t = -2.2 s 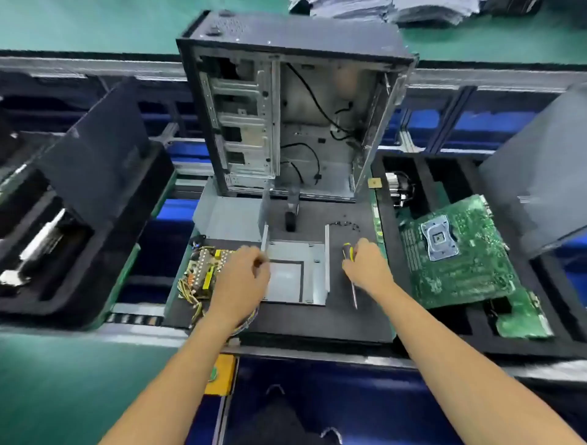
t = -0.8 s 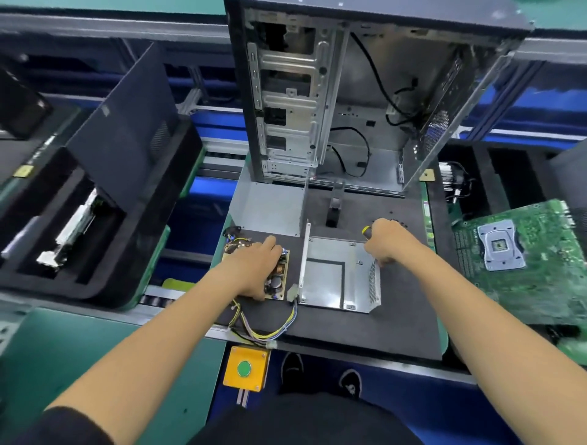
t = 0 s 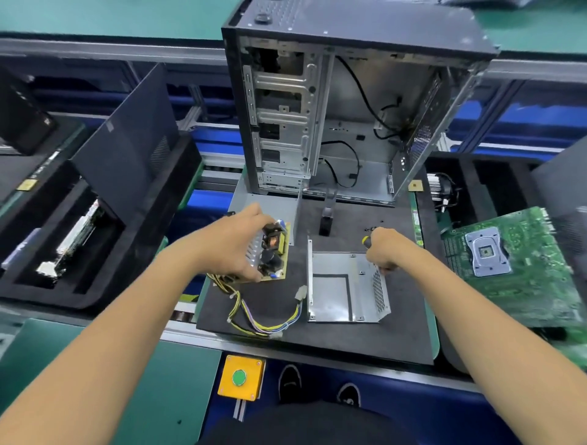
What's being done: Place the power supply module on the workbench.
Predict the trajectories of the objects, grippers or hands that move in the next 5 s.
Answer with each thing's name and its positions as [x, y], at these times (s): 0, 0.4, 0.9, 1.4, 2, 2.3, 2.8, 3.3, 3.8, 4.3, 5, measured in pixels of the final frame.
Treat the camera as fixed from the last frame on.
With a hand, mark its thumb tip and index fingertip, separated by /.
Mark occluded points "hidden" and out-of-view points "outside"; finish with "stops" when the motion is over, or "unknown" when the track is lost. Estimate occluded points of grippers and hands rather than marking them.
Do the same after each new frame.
power supply circuit board with wires: [266, 251] [332, 182] [376, 232] [394, 242] [369, 225] [365, 250] [335, 251] [340, 259] [349, 270] [345, 277] [341, 285]
metal power supply housing tray: [346, 286] [346, 286] [346, 286] [346, 286] [346, 286] [346, 286] [346, 286] [346, 286] [346, 286] [346, 286] [377, 289]
yellow and black screwdriver: [367, 241] [379, 230] [426, 233] [442, 254] [431, 248] [425, 240] [416, 258] [418, 267] [427, 270] [427, 267] [376, 228]
left hand: [263, 281]/[276, 223] [325, 220]/[349, 159] [357, 248]/[402, 203] [366, 225]/[416, 221] [341, 226]/[395, 202] [338, 240]/[387, 232] [312, 241]/[356, 232] [326, 261]/[360, 265] [355, 280]/[378, 288] [354, 290]/[370, 296] [324, 226]/[321, 219]
right hand: [383, 253]/[376, 257] [374, 238]/[386, 245] [396, 174]/[396, 203] [396, 212]/[383, 221] [392, 203]/[397, 217] [390, 199]/[386, 212] [366, 239]/[382, 244] [374, 253]/[389, 255] [386, 260]/[397, 253] [386, 260]/[393, 256] [382, 238]/[386, 243]

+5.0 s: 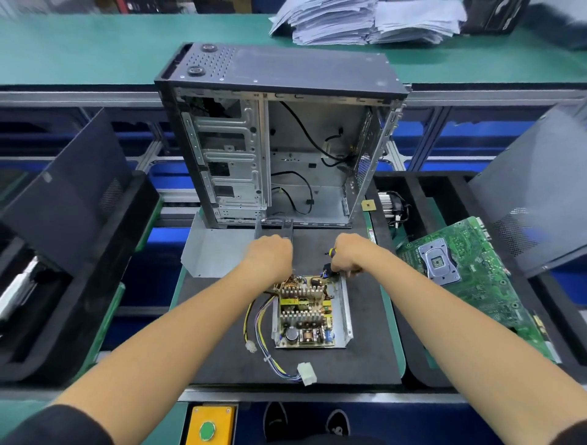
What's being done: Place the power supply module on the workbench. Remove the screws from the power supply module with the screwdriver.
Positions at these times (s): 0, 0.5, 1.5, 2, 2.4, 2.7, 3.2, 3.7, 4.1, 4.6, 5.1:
power supply circuit board with wires: [305, 313] [307, 313] [311, 289] [313, 305] [314, 306] [314, 304] [315, 293] stops
metal power supply housing tray: [334, 316] [346, 332] [329, 320] [323, 319] stops
yellow and black screwdriver: [332, 252] [329, 261] [345, 275] [353, 281] [387, 296] [388, 292] [353, 235] [355, 235] [350, 239] [372, 234] [355, 197]
left hand: [281, 257]/[278, 250] [281, 295]/[276, 284] [310, 248]/[314, 249] [328, 292]/[334, 296] [325, 300]/[328, 301] [321, 303]/[322, 302] [339, 237]/[337, 240] [332, 232]/[330, 239] [333, 232]/[330, 239] [346, 232]/[343, 221] [319, 224]/[320, 222]
right hand: [338, 261]/[343, 266] [346, 267]/[344, 268] [355, 300]/[360, 303] [358, 300]/[368, 301] [350, 309]/[362, 309] [355, 304]/[366, 304] [359, 241]/[360, 244] [358, 243]/[364, 241] [356, 246]/[360, 241] [342, 221]/[350, 221] [334, 179]/[336, 194]

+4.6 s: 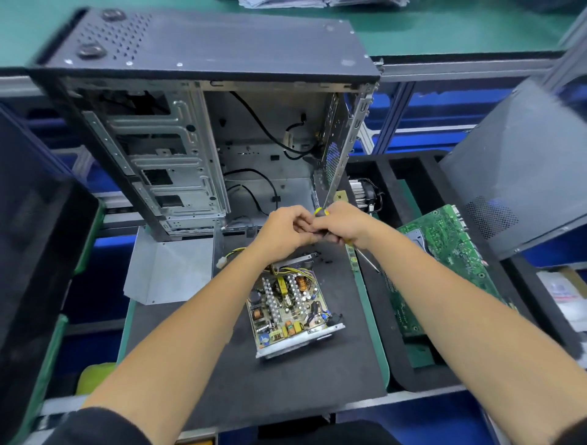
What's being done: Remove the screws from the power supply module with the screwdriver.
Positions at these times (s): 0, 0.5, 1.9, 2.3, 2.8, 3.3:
yellow and black screwdriver: [347, 240] [324, 207] [288, 219] [298, 241] [312, 261] [321, 276]
left hand: [318, 240]/[313, 227] [285, 238]/[286, 237] [266, 256]/[276, 260] [283, 277]/[284, 282] [305, 295]/[300, 294] [305, 301]/[309, 293]
right hand: [312, 228]/[321, 229] [299, 187]/[302, 204] [278, 195]/[298, 210] [277, 239]/[294, 230] [302, 246]/[310, 251] [311, 264]/[321, 268]

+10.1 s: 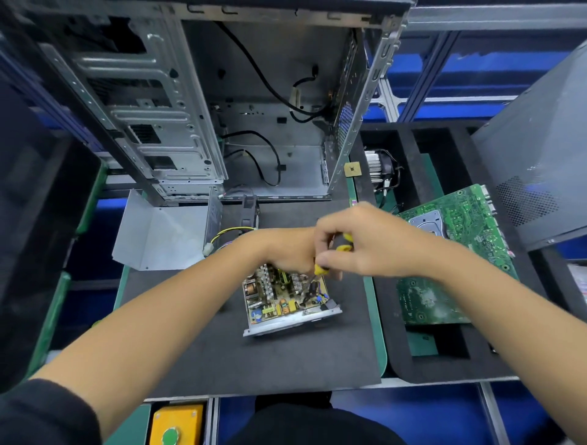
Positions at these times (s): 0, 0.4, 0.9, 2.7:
yellow and black screwdriver: [328, 261] [310, 210] [302, 204] [322, 279]
left hand: [314, 265]/[322, 275] [257, 242]/[279, 222] [268, 240]/[267, 245] unknown
right hand: [316, 257]/[323, 258] [307, 189]/[317, 195] [299, 186]/[307, 191] [307, 296]/[311, 288]

